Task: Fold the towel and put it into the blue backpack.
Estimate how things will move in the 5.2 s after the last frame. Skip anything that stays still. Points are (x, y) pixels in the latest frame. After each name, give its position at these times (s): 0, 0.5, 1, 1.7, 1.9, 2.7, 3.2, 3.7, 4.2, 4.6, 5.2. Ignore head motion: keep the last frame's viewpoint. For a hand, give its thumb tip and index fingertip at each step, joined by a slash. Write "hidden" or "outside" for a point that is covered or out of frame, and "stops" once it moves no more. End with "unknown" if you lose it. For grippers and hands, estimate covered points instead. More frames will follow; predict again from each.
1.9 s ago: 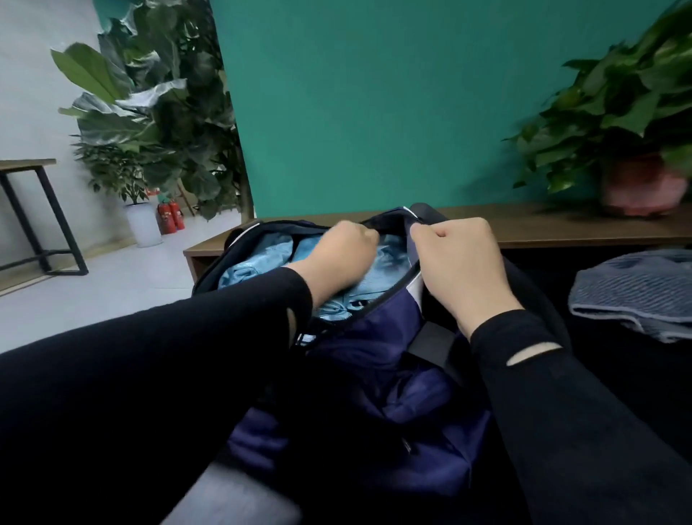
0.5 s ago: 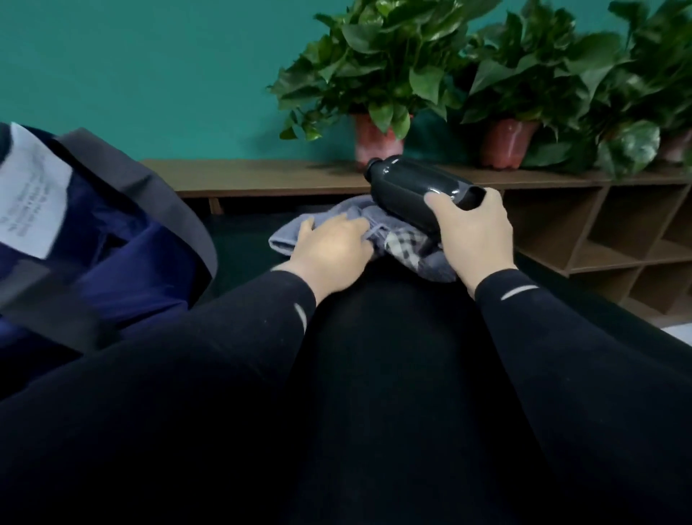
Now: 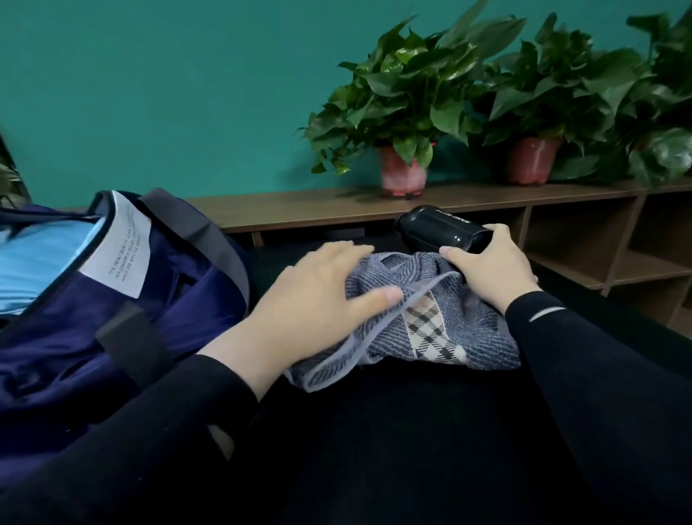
gray towel with plaid band: (405, 319) (396, 352) outside hidden hidden hidden hidden hidden outside outside outside
left hand: (404, 290)/(378, 255) (379, 380)/(376, 342) outside unknown
right hand: (441, 246)/(479, 232) (490, 206)/(476, 221) outside/(367, 514) unknown

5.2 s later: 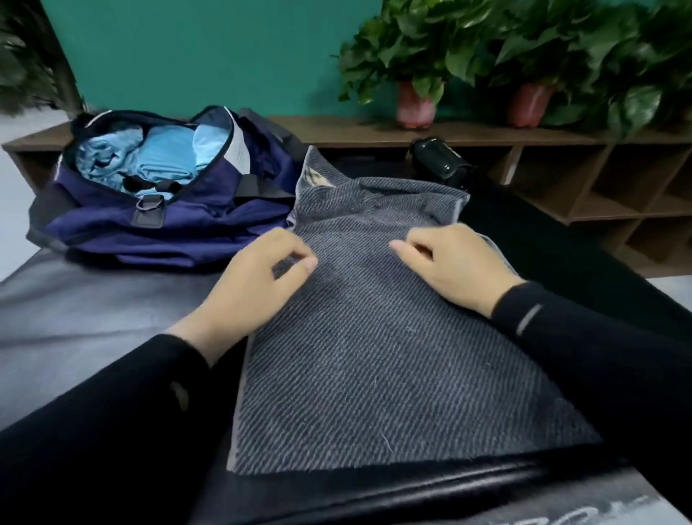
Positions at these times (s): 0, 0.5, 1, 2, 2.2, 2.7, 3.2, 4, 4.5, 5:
gray towel with plaid band: (378, 308) (378, 308) (425, 334) (394, 397) (414, 365) (378, 328) (383, 363) (384, 351) (380, 340) (407, 121)
left hand: (314, 259)/(318, 262) (270, 445)/(288, 405) (196, 358)/(205, 390) (245, 392)/(211, 434) (207, 235)/(229, 277) (267, 236)/(263, 265) (241, 238)/(232, 272) (268, 264)/(284, 231) (279, 227)/(265, 219) (215, 89)/(186, 60)
right hand: (393, 243)/(423, 265) (600, 488)/(561, 416) outside (575, 368)/(567, 397) (656, 263)/(626, 286) (473, 238)/(468, 258) (499, 225)/(489, 244) (450, 252)/(443, 244) (473, 221)/(494, 224) (633, 94)/(629, 82)

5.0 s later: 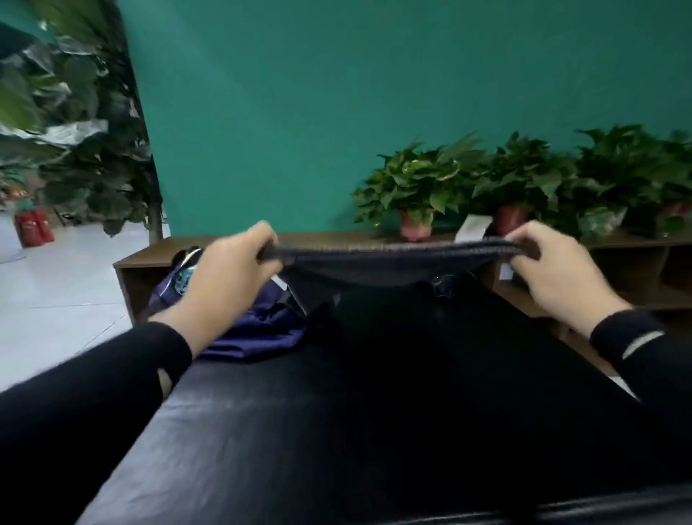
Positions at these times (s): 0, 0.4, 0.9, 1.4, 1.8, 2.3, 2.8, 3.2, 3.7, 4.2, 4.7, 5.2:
gray towel with plaid band: (389, 263) (379, 375) (379, 380) (393, 416) (386, 409) (418, 392) (437, 395) (449, 390) (455, 395) (455, 421) (432, 397) (432, 399)
left hand: (279, 263)/(268, 254) (274, 443)/(279, 429) (282, 442)/(288, 425) (292, 456)/(312, 444) (349, 350)/(355, 341) (403, 337)/(397, 322) (368, 330)/(366, 325) (380, 454)/(384, 419) (355, 452)/(360, 442) (325, 384)/(335, 392) (336, 353)/(317, 375) (402, 358)/(401, 343)
right hand: (510, 257)/(504, 252) (498, 441)/(479, 425) (500, 442)/(494, 434) (513, 430)/(528, 460) (400, 339)/(395, 328) (418, 332)/(421, 318) (473, 332)/(469, 319) (572, 448)/(547, 426) (594, 454)/(570, 441) (567, 407)/(556, 398) (519, 351)/(541, 386) (463, 350)/(462, 345)

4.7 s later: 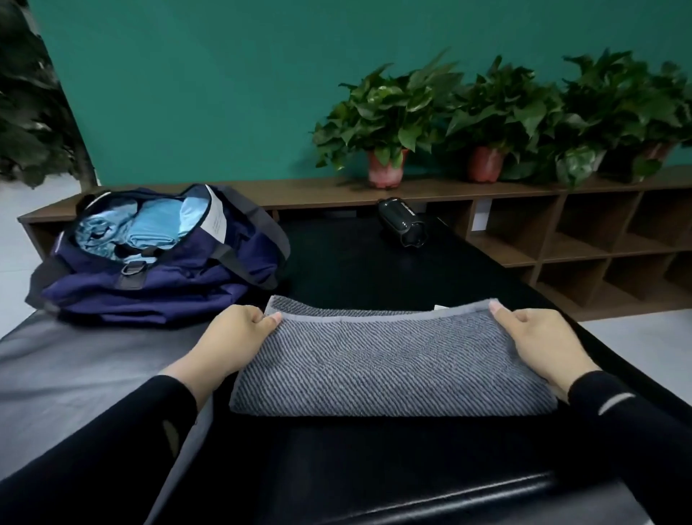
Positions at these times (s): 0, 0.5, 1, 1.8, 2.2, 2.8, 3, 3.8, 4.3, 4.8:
gray towel with plaid band: (387, 359) (386, 362) (380, 363) (336, 365) (329, 382) (333, 343) (342, 353) (339, 353) (335, 355) (287, 415)
left hand: (278, 313)/(253, 340) (352, 316)/(353, 299) (332, 341)/(337, 314) (252, 387)/(291, 361) (275, 450)/(308, 399) (289, 329)/(305, 332) (299, 321)/(307, 340) (295, 337)/(312, 329) (301, 420)/(313, 344) (233, 415)/(229, 395)
right hand: (490, 302)/(512, 341) (424, 304)/(424, 298) (419, 353)/(435, 323) (417, 379)/(380, 360) (394, 408)/(374, 388) (400, 315)/(385, 338) (385, 309)/(388, 346) (390, 350)/(373, 338) (377, 414)/(363, 350) (344, 444)/(339, 415)

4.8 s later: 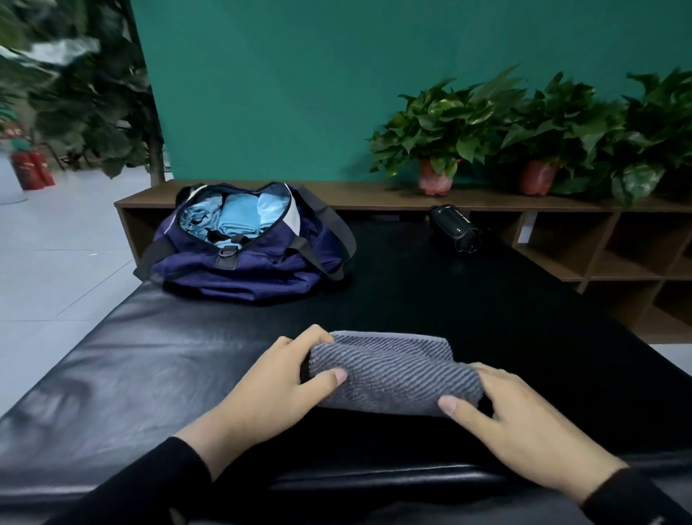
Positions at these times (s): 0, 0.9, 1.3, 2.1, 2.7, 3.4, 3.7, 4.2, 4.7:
gray towel with plaid band: (391, 375) (389, 352) (325, 302) (314, 271) (343, 253) (186, 202) (181, 246) (204, 284) (204, 274)
navy blue duffel backpack: (243, 244) (243, 244) (243, 244) (243, 244) (243, 244) (224, 310) (208, 311) (215, 309) (201, 296)
left hand: (343, 372)/(335, 358) (354, 383)/(352, 321) (289, 305)/(273, 284) (245, 243)/(237, 231) (265, 269)/(257, 277) (142, 301)/(123, 308) (85, 249)/(106, 280) (92, 252)/(108, 267) (99, 224)/(92, 261)
right hand: (444, 400)/(427, 383) (405, 379)/(404, 336) (355, 262)/(348, 277) (315, 253)/(309, 251) (351, 235)/(334, 235) (147, 187)/(170, 171) (137, 244)/(166, 226) (162, 282)/(178, 286) (152, 263)/(175, 269)

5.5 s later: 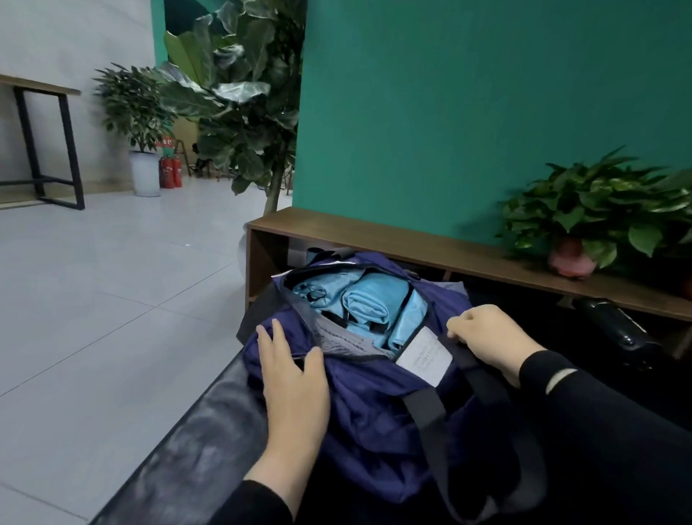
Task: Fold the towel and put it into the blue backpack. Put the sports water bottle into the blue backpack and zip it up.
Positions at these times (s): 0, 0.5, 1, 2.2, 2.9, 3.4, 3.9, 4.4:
navy blue duffel backpack: (378, 368) (388, 356) (396, 358) (408, 346) (418, 378) (406, 373) (442, 384) (435, 382)
black sports water bottle: (619, 330) (619, 330) (619, 330) (619, 325) (662, 356) (602, 375) (641, 366) (584, 386)
left hand: (313, 345)/(274, 314) (365, 355)/(302, 343) (309, 329)/(296, 311) (637, 434)/(582, 384) outside/(667, 511) (478, 395)/(480, 378) (504, 326)/(485, 337) (504, 329)/(495, 334)
right hand: (446, 324)/(461, 339) (456, 344)/(486, 353) (508, 389)/(507, 410) (607, 324)/(645, 327) outside/(642, 374) (590, 432)/(637, 373) (596, 389)/(620, 371) (558, 404)/(606, 361)

